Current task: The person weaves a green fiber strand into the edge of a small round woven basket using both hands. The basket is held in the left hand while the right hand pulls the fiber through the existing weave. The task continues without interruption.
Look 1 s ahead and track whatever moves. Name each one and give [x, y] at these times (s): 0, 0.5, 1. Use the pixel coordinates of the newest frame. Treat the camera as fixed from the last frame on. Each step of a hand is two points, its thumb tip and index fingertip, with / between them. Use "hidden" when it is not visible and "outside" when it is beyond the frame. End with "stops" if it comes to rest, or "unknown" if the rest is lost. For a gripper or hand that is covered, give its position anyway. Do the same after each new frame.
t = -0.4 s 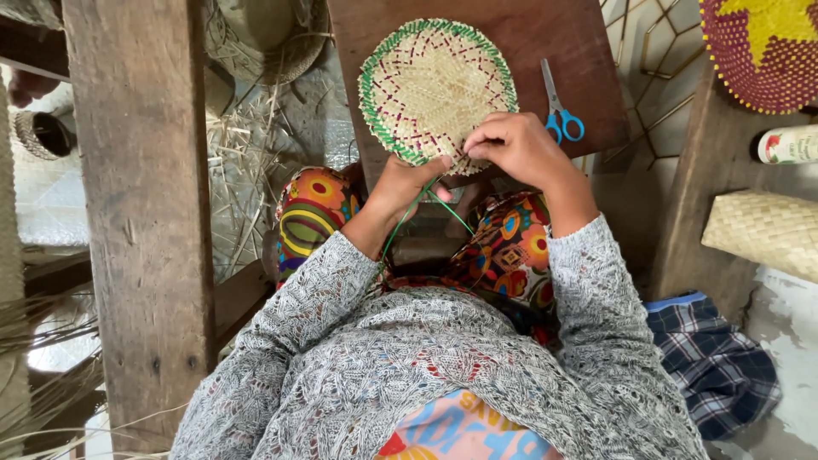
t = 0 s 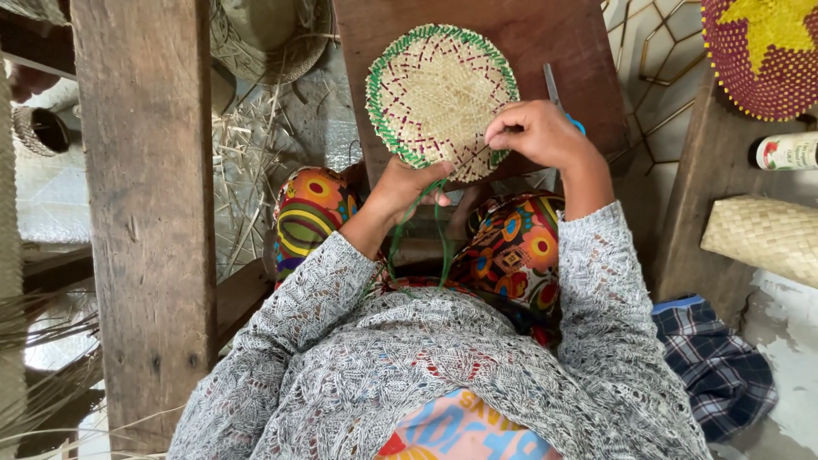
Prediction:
green fiber strand: [440, 230] [416, 237] [487, 133]
right hand: [487, 149]/[488, 143] [472, 178]/[479, 172] [594, 29]/[597, 41]

